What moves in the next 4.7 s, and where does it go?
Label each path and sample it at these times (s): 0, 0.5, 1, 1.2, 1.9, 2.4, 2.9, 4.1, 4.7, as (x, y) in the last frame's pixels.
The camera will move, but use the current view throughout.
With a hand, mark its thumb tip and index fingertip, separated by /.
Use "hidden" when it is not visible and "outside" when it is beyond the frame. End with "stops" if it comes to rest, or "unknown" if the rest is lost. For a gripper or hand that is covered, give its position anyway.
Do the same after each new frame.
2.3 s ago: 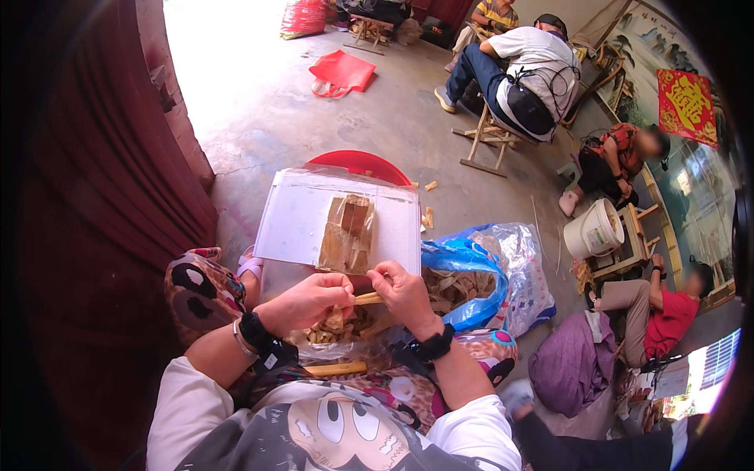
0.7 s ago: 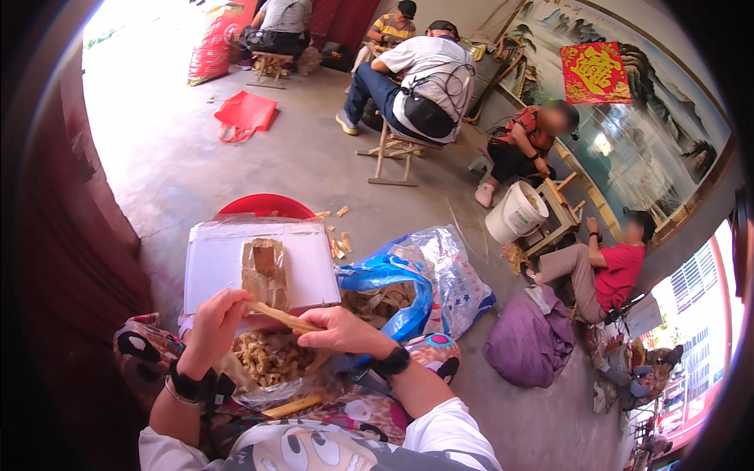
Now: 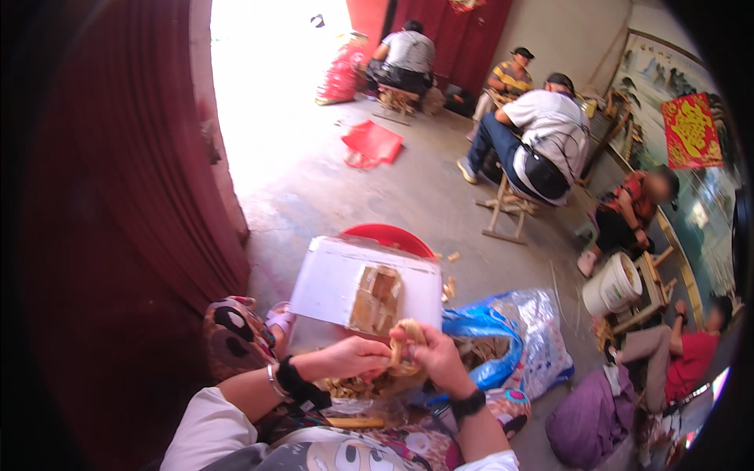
long tan tofu skin strip: (404, 338) (411, 344) (400, 376) (403, 360) (384, 347) (393, 356) (401, 352) (382, 379) (385, 365)
left hand: (387, 358)/(389, 365) (394, 351)/(398, 342) (390, 376)/(398, 367) (387, 365)/(389, 355) (379, 350)/(383, 336) (386, 351)/(384, 345) (389, 351)/(379, 360) (394, 361)/(389, 365) (390, 358)/(384, 362)
right hand: (411, 344)/(403, 326) (405, 347)/(396, 343) (399, 356)/(386, 342) (393, 356)/(390, 341) (389, 354)/(386, 348) (399, 355)/(384, 346) (415, 340)/(397, 352) (393, 345)/(393, 347) (394, 344)/(394, 343)

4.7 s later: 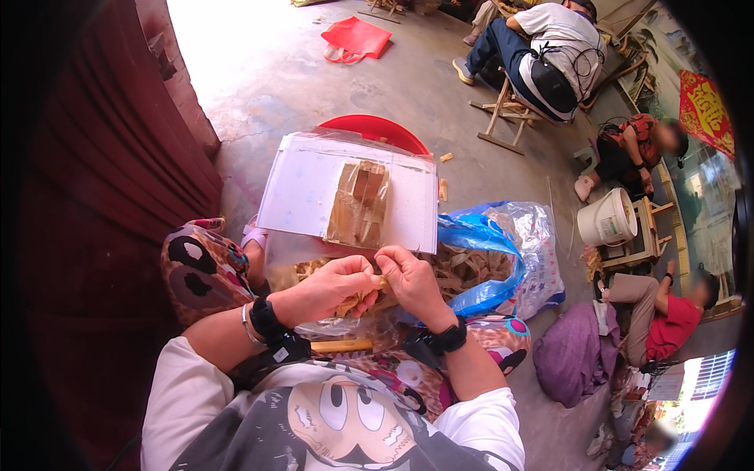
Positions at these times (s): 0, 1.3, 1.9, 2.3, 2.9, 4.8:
long tan tofu skin strip: (370, 286) (366, 225) (388, 264) (383, 277) (382, 293) hidden
small tan tofu skin knot: hidden hidden (346, 237) (355, 249) (344, 267) hidden
left hand: (376, 279)/(369, 283) (343, 232)/(349, 216) (346, 233)/(349, 220) (363, 270)/(374, 245) (363, 284)/(371, 274) (373, 312)/(376, 288)
right hand: (381, 259)/(381, 257) (386, 233)/(386, 221) (384, 238)/(375, 244) (375, 267)/(366, 272) (377, 293)/(368, 293) (384, 266)/(357, 252)

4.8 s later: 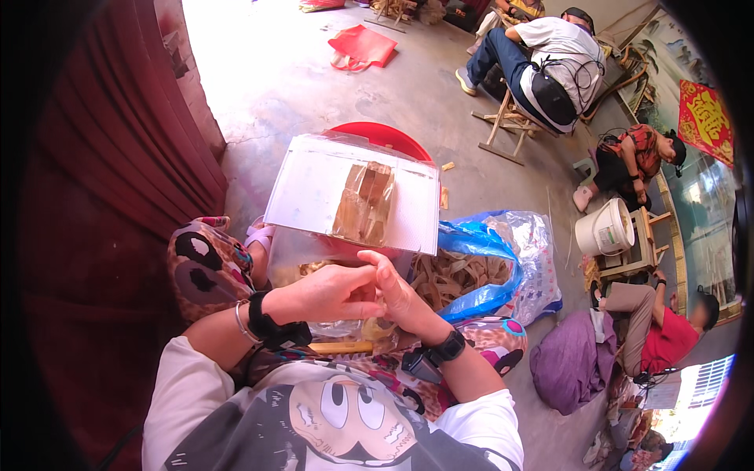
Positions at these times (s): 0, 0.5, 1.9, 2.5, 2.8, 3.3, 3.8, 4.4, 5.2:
long tan tofu skin strip: hidden (370, 271) (382, 298) (374, 281) (377, 277) (374, 270) (376, 296) (383, 286) (380, 315)
left hand: (376, 313)/(380, 289) (344, 257)/(356, 244) (372, 295)/(380, 278) (371, 276)/(371, 266) (373, 278)/(371, 269) (370, 273)/(368, 260) (369, 283)/(366, 270) (372, 268)/(360, 285) (373, 279)/(371, 285)
right hand: (389, 267)/(361, 254) (394, 276)/(369, 274) (388, 270)/(375, 262) (376, 279)/(372, 258) (380, 281)/(378, 263) (379, 279)/(373, 267) (387, 285)/(369, 273) (398, 282)/(388, 273) (384, 287)/(378, 292)

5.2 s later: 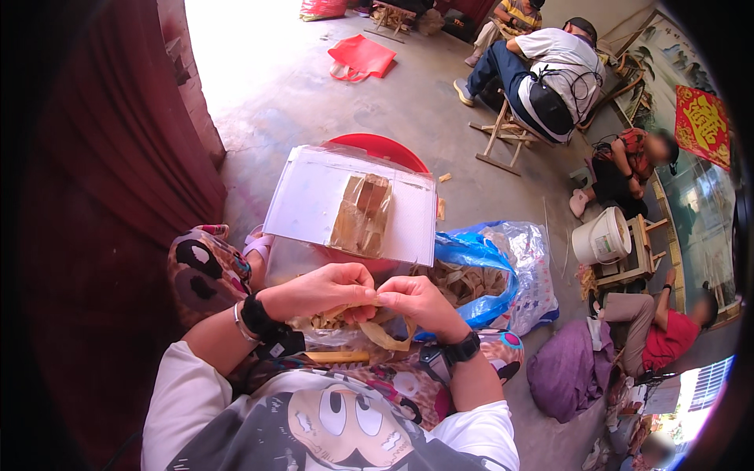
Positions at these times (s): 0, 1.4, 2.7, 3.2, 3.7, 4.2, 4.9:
long tan tofu skin strip: (377, 324) (371, 240) (381, 273) (356, 286) (361, 298) (364, 285) (365, 292)
left hand: (370, 289)/(369, 295) (331, 229)/(339, 222) (338, 241)/(333, 239) (361, 296)/(359, 279) (350, 279)/(349, 271) (346, 264)/(346, 260) (347, 280)/(363, 270)
right hand: (381, 297)/(375, 301) (380, 244)/(380, 240) (386, 286)/(384, 273) (360, 305)/(364, 268) (376, 309)/(363, 299) (368, 302)/(373, 278) (370, 308)/(357, 290)

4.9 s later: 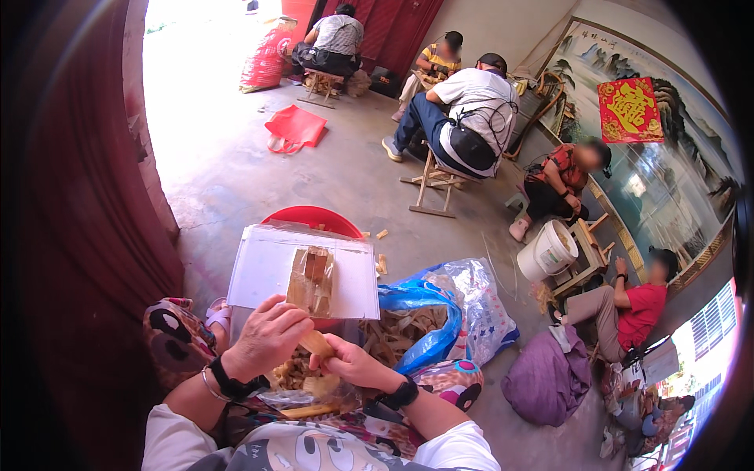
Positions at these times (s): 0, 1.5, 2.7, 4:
long tan tofu skin strip: (316, 344) (333, 328) (335, 341) (330, 342)
left hand: (298, 335)/(310, 324) (306, 350)/(313, 355) (323, 354)/(326, 342) (326, 352)/(318, 342)
right hand: (323, 358)/(310, 344) (360, 321)/(345, 326) (338, 331)/(329, 330) (336, 343)/(319, 333)

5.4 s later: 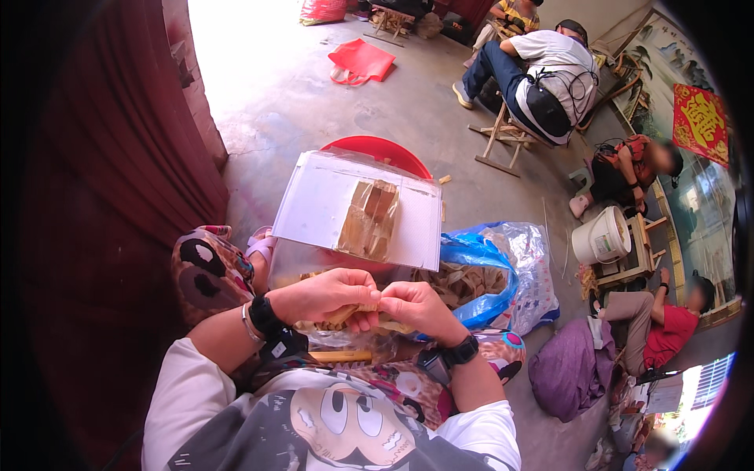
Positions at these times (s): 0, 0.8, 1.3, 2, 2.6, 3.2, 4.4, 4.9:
long tan tofu skin strip: (368, 311) (375, 299) (372, 257) (392, 245) (399, 271) (383, 288) (371, 285) (381, 265)
small tan tofu skin knot: hidden hidden hidden (345, 227) (369, 259) hidden hidden hidden
left hand: (375, 293)/(372, 302) (368, 306)/(369, 296) (354, 262)/(358, 251) (338, 234)/(337, 229) (356, 251)/(366, 249) (369, 289)/(356, 286) (370, 295)/(373, 277) (342, 243)/(348, 236)
right hand: (382, 303)/(376, 309) (385, 296)/(382, 302) (387, 264)/(383, 260) (396, 245)/(401, 243) (388, 273)/(379, 274) (371, 298)/(366, 285) (381, 277)/(366, 286) (406, 295)/(392, 298)

